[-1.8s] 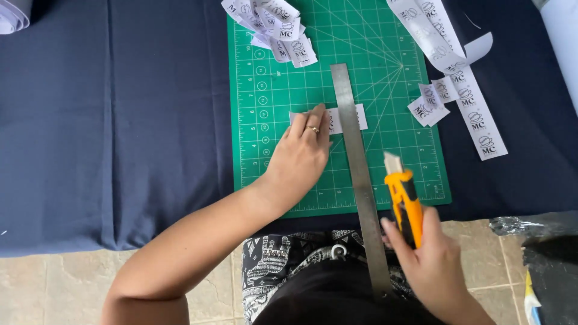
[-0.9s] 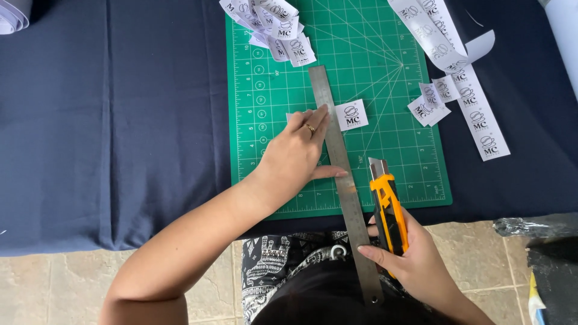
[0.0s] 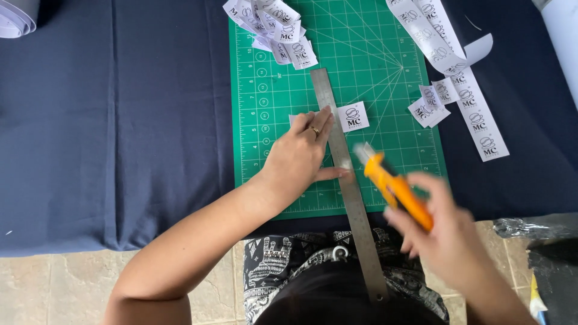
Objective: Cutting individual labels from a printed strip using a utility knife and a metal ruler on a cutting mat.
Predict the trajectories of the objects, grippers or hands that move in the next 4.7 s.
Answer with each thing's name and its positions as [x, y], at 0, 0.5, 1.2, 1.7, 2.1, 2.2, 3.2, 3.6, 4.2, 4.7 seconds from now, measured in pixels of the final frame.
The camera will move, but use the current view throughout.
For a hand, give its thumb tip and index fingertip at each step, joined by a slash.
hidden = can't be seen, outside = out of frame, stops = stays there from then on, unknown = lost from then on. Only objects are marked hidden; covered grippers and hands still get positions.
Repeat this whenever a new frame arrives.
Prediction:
metal ruler: [349, 186] [351, 190] [351, 186] [352, 188] [401, 176] [407, 175] [369, 185] [357, 190] stops
orange and black utility knife: [397, 191] [365, 142] [365, 161] [408, 141] [437, 198] [437, 206] [410, 230] [391, 233] [384, 230] [389, 232]
short printed label strip: [330, 120] [330, 121] [332, 120] [300, 118] [352, 104] [356, 101] [344, 131] [357, 132] [351, 130] [352, 129]
left hand: [346, 178]/[329, 116] [346, 179]/[330, 115] [348, 179]/[331, 114] [351, 177]/[332, 116] [397, 161]/[392, 99] [401, 158]/[398, 94] [329, 158]/[336, 142] [356, 166]/[354, 122] [349, 172]/[338, 127] [351, 174]/[340, 127]
right hand: [393, 218]/[407, 179] [368, 153]/[359, 115] [369, 181]/[362, 137] [387, 178]/[404, 171] [415, 227]/[429, 224] [417, 235]/[445, 239] [381, 270]/[381, 247] [369, 268]/[367, 241] [361, 268]/[357, 239] [366, 266]/[361, 239]

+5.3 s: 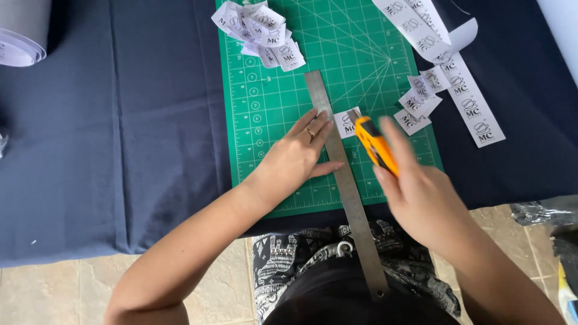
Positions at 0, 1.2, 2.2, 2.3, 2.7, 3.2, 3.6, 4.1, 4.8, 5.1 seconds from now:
orange and black utility knife: [379, 152] [369, 172] [464, 142] [464, 140] [491, 161] [491, 161] [491, 161] [491, 161] [541, 154] [525, 150]
short printed label strip: [341, 125] [344, 125] [299, 124] [292, 121] [340, 159] [348, 154] [338, 118] hidden hidden hidden
small bunch of cut labels: [423, 92] [423, 92] [423, 92] [423, 92] [423, 92] [423, 92] [423, 92] [423, 92] [424, 107] [423, 115]
single white MC label: hidden hidden hidden hidden hidden [380, 156] [348, 102] hidden hidden hidden
left hand: [342, 167]/[331, 123] [324, 141]/[326, 142] [288, 138]/[290, 121] [278, 136]/[280, 119] [320, 175]/[324, 150] [338, 172]/[343, 146] [325, 112]/[336, 89] [418, 145]/[399, 79] [429, 146]/[444, 81] [419, 143]/[436, 118]
right hand: [377, 173]/[386, 119] [373, 201]/[367, 151] [459, 156]/[480, 129] [461, 147]/[484, 128] [372, 162]/[360, 117] [378, 161]/[370, 151] [380, 145]/[397, 111] [440, 83]/[441, 74] [511, 144]/[530, 138] [499, 146]/[516, 135]

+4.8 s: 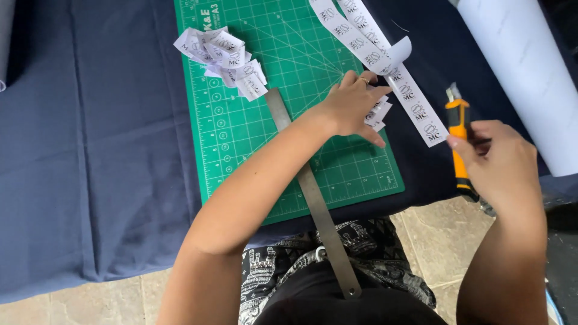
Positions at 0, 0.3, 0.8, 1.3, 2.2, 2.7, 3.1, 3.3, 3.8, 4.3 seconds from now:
orange and black utility knife: [461, 144] [452, 143] [461, 136] [451, 138] [448, 145] stops
long printed label strip: [358, 43] [358, 43] [358, 43] [358, 43] [358, 43] [358, 43] [355, 40] [355, 39] [395, 79] [222, 157]
small bunch of cut labels: [377, 112] [377, 119] [353, 126] [343, 121] hidden hidden hidden hidden hidden hidden
large pile of cut labels: [224, 59] [224, 59] [224, 59] [224, 59] [223, 59] [221, 54] [214, 63] [209, 64] stops
left hand: [384, 147]/[392, 87] [376, 144]/[388, 121] [345, 141]/[362, 131] [343, 138]/[352, 119] [253, 73]/[246, 36] [252, 81]/[242, 45] [237, 74]/[211, 34] [223, 53]/[193, 14] [360, 132]/[363, 105] [254, 147]/[287, 127]
right hand: [452, 140]/[468, 133] [443, 142]/[457, 131] [457, 137]/[473, 126] [447, 131]/[474, 118] [430, 119]/[436, 111] [392, 64]/[399, 48] [374, 61]/[390, 34] [394, 48]/[402, 37] [495, 122]/[497, 96] [376, 225]/[365, 231]

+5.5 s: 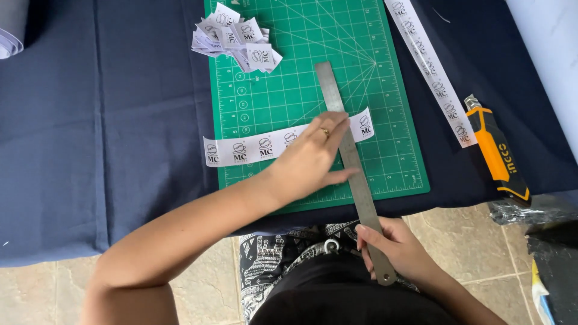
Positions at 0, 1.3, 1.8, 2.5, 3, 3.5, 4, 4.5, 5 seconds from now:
orange and black utility knife: [497, 152] [497, 152] [522, 122] [373, 141] [369, 144] [377, 174] [403, 112] [403, 101] [404, 103]
left hand: [357, 172]/[346, 120] [365, 180]/[348, 122] stops
right hand: [359, 228]/[362, 247] [467, 170]/[481, 171] [523, 141]/[521, 118] [397, 168]/[372, 119] [371, 163]/[367, 123] [380, 196]/[375, 154] [372, 133]/[400, 118] [377, 123]/[404, 102] [385, 120]/[403, 102]

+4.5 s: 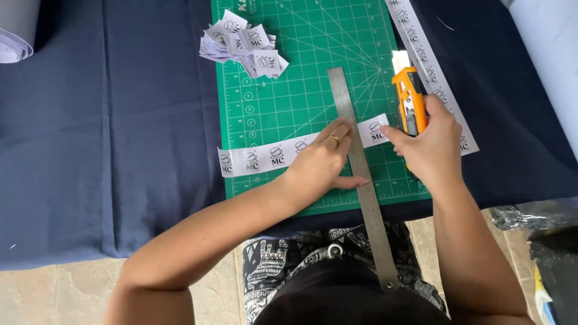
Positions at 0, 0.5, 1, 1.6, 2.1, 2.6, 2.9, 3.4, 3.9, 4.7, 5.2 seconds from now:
metal ruler: [362, 179] [363, 180] [361, 177] [361, 177] [342, 188] stops
orange and black utility knife: [412, 108] [413, 111] [474, 85] [401, 216] [370, 226] [376, 224] [379, 219] [377, 169] [360, 157] [358, 164] [373, 204]
long printed label strip: [300, 149] [291, 153] [290, 150] [287, 145] [287, 144] [287, 144] [287, 144] [287, 144] [288, 144] [290, 144] [278, 146]
single white MC label: [375, 130] [376, 131] [418, 94] [418, 99] stops
left hand: [370, 182]/[353, 134] [369, 184]/[352, 131] [367, 184]/[351, 128] [331, 159]/[331, 133] [342, 190]/[336, 129] [342, 192]/[327, 133] [342, 193]/[328, 132] stops
right hand: [384, 130]/[411, 109] [392, 126]/[410, 109] [426, 100]/[466, 102] [376, 233]/[396, 221] [345, 249]/[352, 218] [349, 245]/[356, 221] [357, 239]/[366, 218] [372, 191]/[373, 137] [357, 174]/[355, 125] [355, 183]/[353, 135] [375, 228]/[366, 171]

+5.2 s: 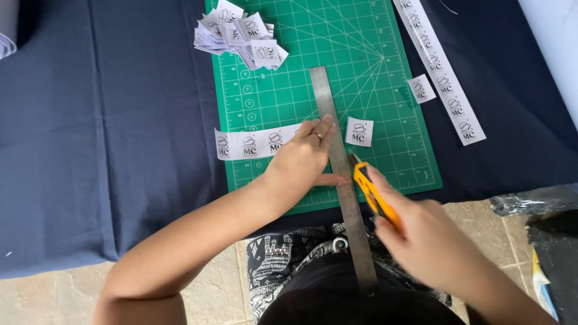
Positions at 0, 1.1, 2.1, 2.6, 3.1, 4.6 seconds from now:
orange and black utility knife: [377, 199] [369, 211] [364, 207] [374, 196] [356, 152] [404, 116]
long printed label strip: [276, 142] [295, 129] stops
left hand: [343, 187]/[331, 125] [339, 176]/[329, 117] [332, 175]/[325, 113] stops
right hand: [380, 223]/[368, 165] [346, 242]/[353, 217] [339, 237]/[347, 215] [354, 222]/[356, 205] [353, 160]/[352, 115] [389, 157]/[378, 107]

